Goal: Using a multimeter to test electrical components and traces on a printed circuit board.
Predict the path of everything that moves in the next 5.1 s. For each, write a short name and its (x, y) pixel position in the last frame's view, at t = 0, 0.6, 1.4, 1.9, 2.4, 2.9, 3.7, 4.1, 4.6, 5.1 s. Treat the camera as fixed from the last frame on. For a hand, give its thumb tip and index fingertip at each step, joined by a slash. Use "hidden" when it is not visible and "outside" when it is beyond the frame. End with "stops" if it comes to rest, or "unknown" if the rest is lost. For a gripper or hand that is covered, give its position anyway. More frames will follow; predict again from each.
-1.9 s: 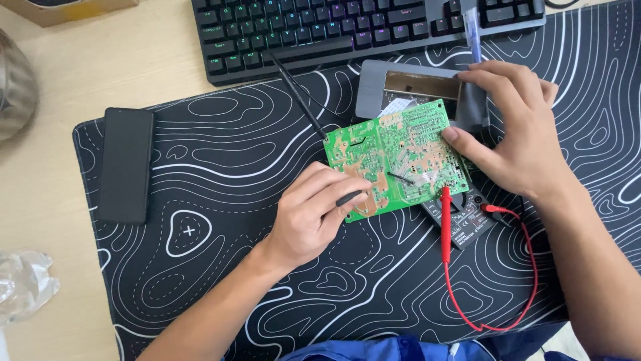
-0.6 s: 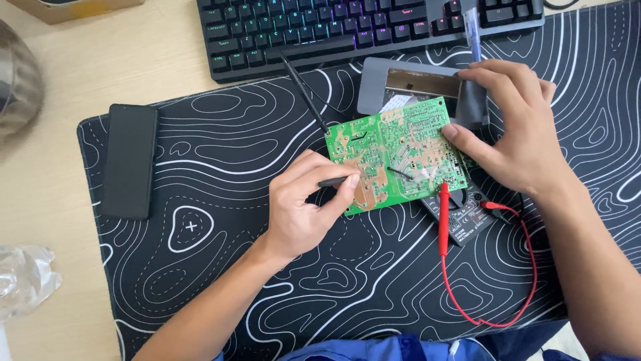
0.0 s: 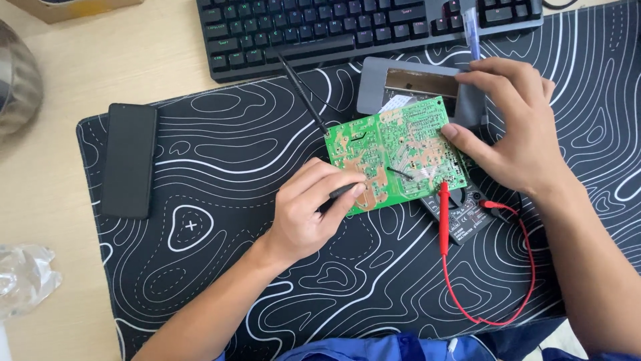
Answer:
black test probe: (343, 191) (353, 193) (424, 148) (428, 136) (437, 131) (431, 139) (421, 135) (443, 137) (446, 136) (441, 134)
left hand: (359, 186)/(362, 180) (369, 193)/(366, 182) (339, 162)/(323, 189) (339, 162)/(324, 190) (340, 162)/(323, 187) (339, 161)/(323, 187) (393, 153)/(378, 152) (429, 129)/(397, 143) (439, 128)/(407, 143) (407, 137)/(407, 145)
right hand: (446, 129)/(461, 76) (404, 191)/(400, 157) (421, 154)/(422, 141) (428, 137)/(432, 130) (430, 129)/(435, 125) (416, 141)/(426, 134) (409, 145)/(408, 133) (408, 144)/(412, 135) (416, 142)/(431, 141) (410, 154)/(418, 137)

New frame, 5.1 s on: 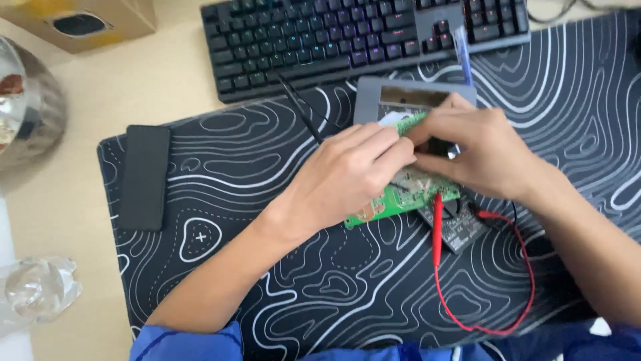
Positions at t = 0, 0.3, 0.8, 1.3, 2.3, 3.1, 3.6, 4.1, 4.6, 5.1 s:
left hand: (399, 152)/(398, 160) (414, 151)/(394, 163) (421, 153)/(402, 148) (423, 146)/(405, 149) (430, 151)/(405, 154) (417, 141)/(406, 147) (420, 147)/(413, 147) (425, 152)/(414, 150) (426, 162)/(420, 134) (335, 178)/(331, 201)
right hand: (405, 167)/(411, 151) (402, 162)/(407, 147) (401, 158)/(416, 152) (402, 158)/(425, 156) (405, 160)/(434, 161) (414, 157)/(418, 147) (413, 151)/(429, 155) (419, 152)/(431, 157) (411, 161)/(429, 148) (406, 162)/(402, 155)

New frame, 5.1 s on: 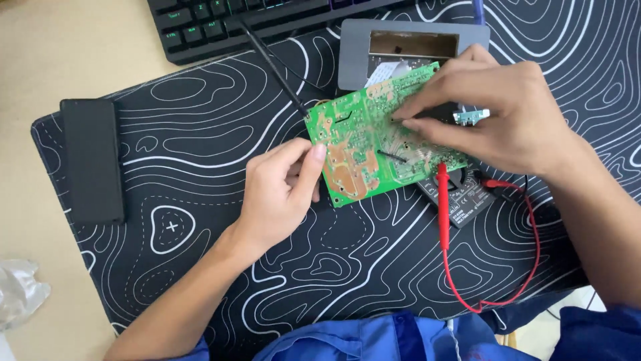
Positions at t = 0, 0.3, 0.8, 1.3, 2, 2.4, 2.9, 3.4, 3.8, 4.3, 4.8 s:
black test probe: (431, 114) (443, 113) (422, 125) (424, 124) (475, 119) (440, 135) (430, 142) (421, 147) (445, 124) (443, 132) (455, 125)
left hand: (320, 152)/(317, 178) (318, 162)/(317, 184) (335, 175)/(309, 188) (334, 176)/(310, 188) (334, 174)/(309, 186) (335, 174)/(310, 186) (334, 174)/(311, 187) (334, 175)/(315, 185) (335, 174)/(314, 186) (339, 177)/(313, 190) (339, 178)/(314, 189)
right hand: (405, 129)/(400, 120) (405, 125)/(409, 115) (390, 132)/(392, 127) (439, 130)/(434, 113) (476, 133)/(465, 115) (443, 150)/(429, 131) (430, 150)/(423, 137) (405, 155)/(427, 148) (431, 142)/(420, 128) (418, 145)/(429, 133) (432, 144)/(436, 127)

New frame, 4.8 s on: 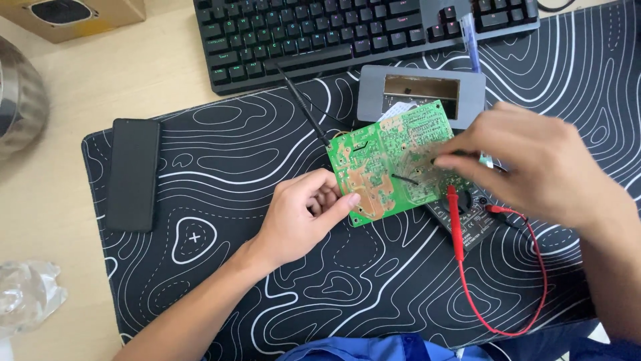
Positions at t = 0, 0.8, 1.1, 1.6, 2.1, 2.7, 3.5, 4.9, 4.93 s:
black test probe: (461, 155) (460, 158) (458, 154) (456, 157) (437, 170) (461, 126) hidden (320, 184) (321, 185)
red test probe with lead: (456, 223) (456, 223) (456, 223) (456, 223) (456, 223) (456, 223) (456, 223) (462, 154) (461, 155)
left hand: (357, 200)/(333, 210) (357, 201)/(335, 210) (356, 200)/(334, 209) (356, 200)/(332, 209) (356, 200)/(331, 209) (349, 191)/(331, 203) (347, 190)/(329, 209) (339, 189)/(346, 187) (339, 190)/(346, 187)
right hand: (441, 172)/(444, 156) (451, 174)/(445, 154) (457, 167)/(451, 153) (437, 166)/(452, 156) (434, 176)/(433, 162) (470, 114)/(469, 105) (452, 135)/(456, 136) (425, 167)/(428, 152) (424, 166)/(428, 152)

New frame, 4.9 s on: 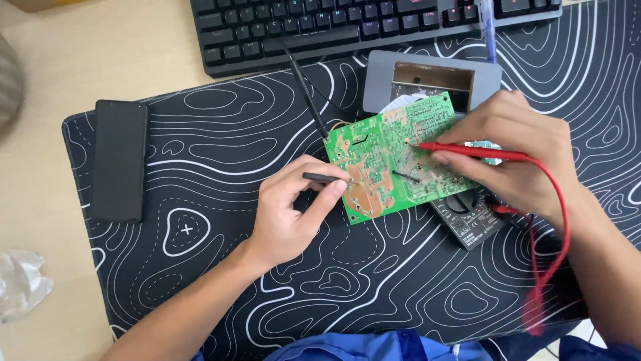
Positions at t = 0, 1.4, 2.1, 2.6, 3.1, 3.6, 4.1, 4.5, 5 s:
black test probe: (320, 178) (295, 157) (328, 153) (336, 154) (331, 157) (351, 144) (348, 150) (353, 150) (361, 151)
left hand: (340, 183)/(348, 180) (317, 160)/(327, 152) (336, 154)/(338, 151) (345, 154)/(333, 164) (344, 161)/(341, 150) (346, 153)/(342, 152) (361, 165)/(343, 140) (372, 147)/(368, 145) (363, 142)/(352, 143)

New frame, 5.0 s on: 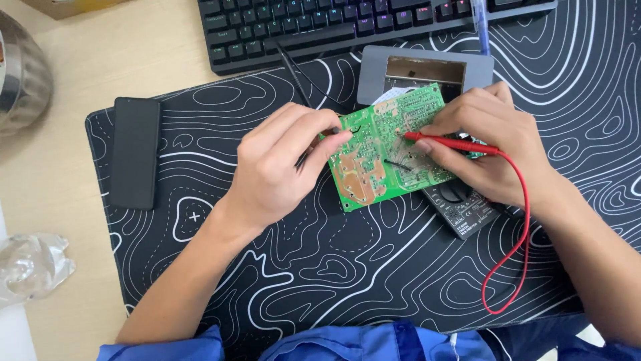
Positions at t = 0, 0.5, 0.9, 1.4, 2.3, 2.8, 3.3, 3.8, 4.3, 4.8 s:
black test probe: (332, 132) (312, 138) (307, 141) (306, 146) (308, 149) (302, 139) stops
red test probe with lead: (453, 143) (453, 140) (455, 137) (455, 139) (460, 143) (477, 138) (487, 133) (482, 137) (482, 143) (465, 164)
left hand: (346, 130)/(336, 131) (331, 140)/(325, 137) (327, 143)/(321, 142) (324, 145)/(323, 149) (339, 176)/(321, 158) (332, 168)/(325, 190) (338, 171)/(316, 187) stops
right hand: (417, 147)/(427, 138) (418, 142)/(426, 139) (418, 141)/(428, 136) (418, 141)/(427, 136) (421, 137)/(433, 141) (434, 131)/(447, 137) (448, 126)/(462, 133) (444, 130)/(455, 133) (441, 140)/(451, 142) (424, 159)/(435, 160)

